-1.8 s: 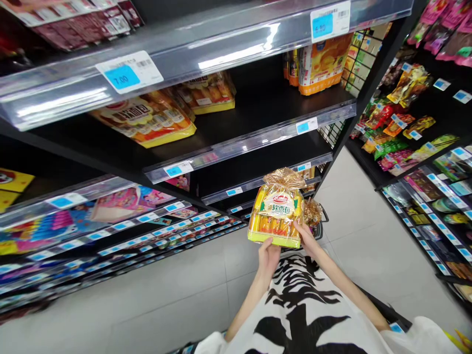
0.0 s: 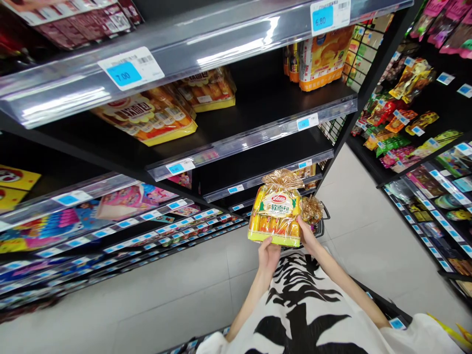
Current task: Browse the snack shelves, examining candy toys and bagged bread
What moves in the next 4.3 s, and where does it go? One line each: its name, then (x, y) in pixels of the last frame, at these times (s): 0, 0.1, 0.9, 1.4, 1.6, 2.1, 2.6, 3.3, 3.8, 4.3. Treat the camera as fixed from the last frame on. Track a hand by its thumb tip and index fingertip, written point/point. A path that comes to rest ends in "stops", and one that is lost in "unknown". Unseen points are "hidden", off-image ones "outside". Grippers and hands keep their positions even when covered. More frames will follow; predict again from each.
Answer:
yellow bag of soft bread with gold top: (276, 210) (276, 210) (275, 210) (276, 211) (275, 211) (275, 212) (274, 212) (276, 234) (285, 227) (287, 191)
right hand: (295, 218)/(289, 217) (295, 217)/(289, 216) (296, 216)/(289, 216) (295, 216)/(290, 218) (295, 217)/(289, 217) (294, 218)/(287, 217) (286, 231)/(286, 217) (296, 243)/(289, 226) (305, 224)/(297, 222) (322, 205)/(313, 200)

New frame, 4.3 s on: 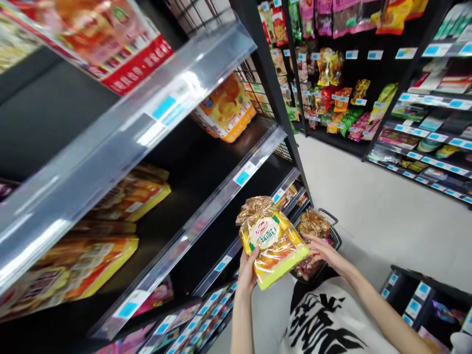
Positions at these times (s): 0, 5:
right hand: (310, 242)/(301, 236) (282, 292)/(287, 291)

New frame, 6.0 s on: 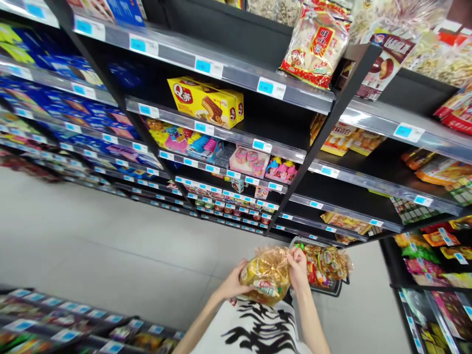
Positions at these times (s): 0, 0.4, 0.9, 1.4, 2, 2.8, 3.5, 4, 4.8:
yellow bag of soft bread with gold top: (267, 275) (262, 267) (269, 262) (274, 267) (273, 274) (274, 273) (273, 277) (272, 276) (271, 273)
left hand: (254, 288)/(255, 267) (254, 270)/(250, 257) (261, 260)/(256, 252) (265, 268)/(262, 255) (264, 277)/(265, 262) (265, 271)/(256, 249) (263, 275)/(264, 257) (262, 273)/(263, 256) (261, 271)/(261, 255)
right hand: (286, 256)/(294, 263) (285, 261)/(289, 247) (281, 271)/(283, 256) (288, 277)/(286, 263) (290, 287)/(288, 263) (290, 282)/(288, 262) (291, 290)/(289, 266) (290, 289)/(289, 264) (288, 286)/(287, 262)

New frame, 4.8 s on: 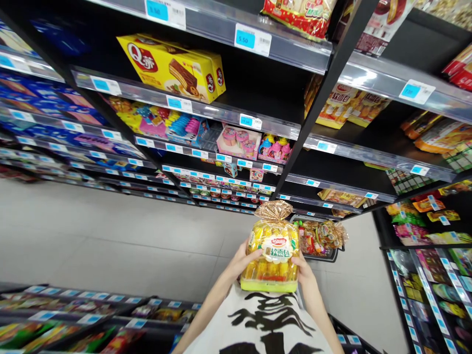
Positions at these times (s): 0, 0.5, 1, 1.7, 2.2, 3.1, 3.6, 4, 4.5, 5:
yellow bag of soft bread with gold top: (272, 251) (272, 243) (266, 249) (263, 250) (265, 249) (282, 248) (295, 255) (286, 252) (283, 242) (292, 242)
left hand: (262, 250)/(261, 235) (252, 240)/(254, 236) (253, 249)/(253, 243) (250, 244)/(252, 244) (251, 244)/(251, 245) (268, 270)/(271, 249) (284, 288)/(298, 283) (274, 276)/(291, 257) (277, 267)/(278, 244) (287, 294)/(298, 294)
right hand: (290, 260)/(288, 239) (287, 250)/(286, 240) (282, 252)/(281, 241) (278, 247)/(276, 240) (280, 246)/(279, 238) unknown

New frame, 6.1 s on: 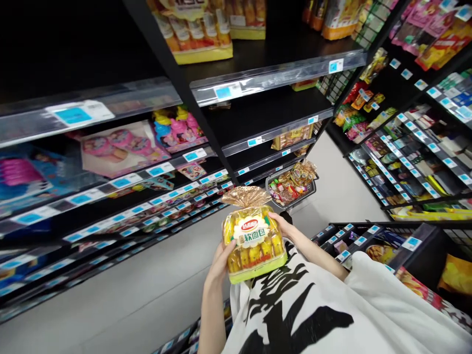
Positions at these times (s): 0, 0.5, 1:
yellow bag of soft bread with gold top: (252, 237) (262, 210) (280, 139)
left hand: (237, 239)/(238, 233) (252, 206)/(249, 204) (274, 133)/(272, 136)

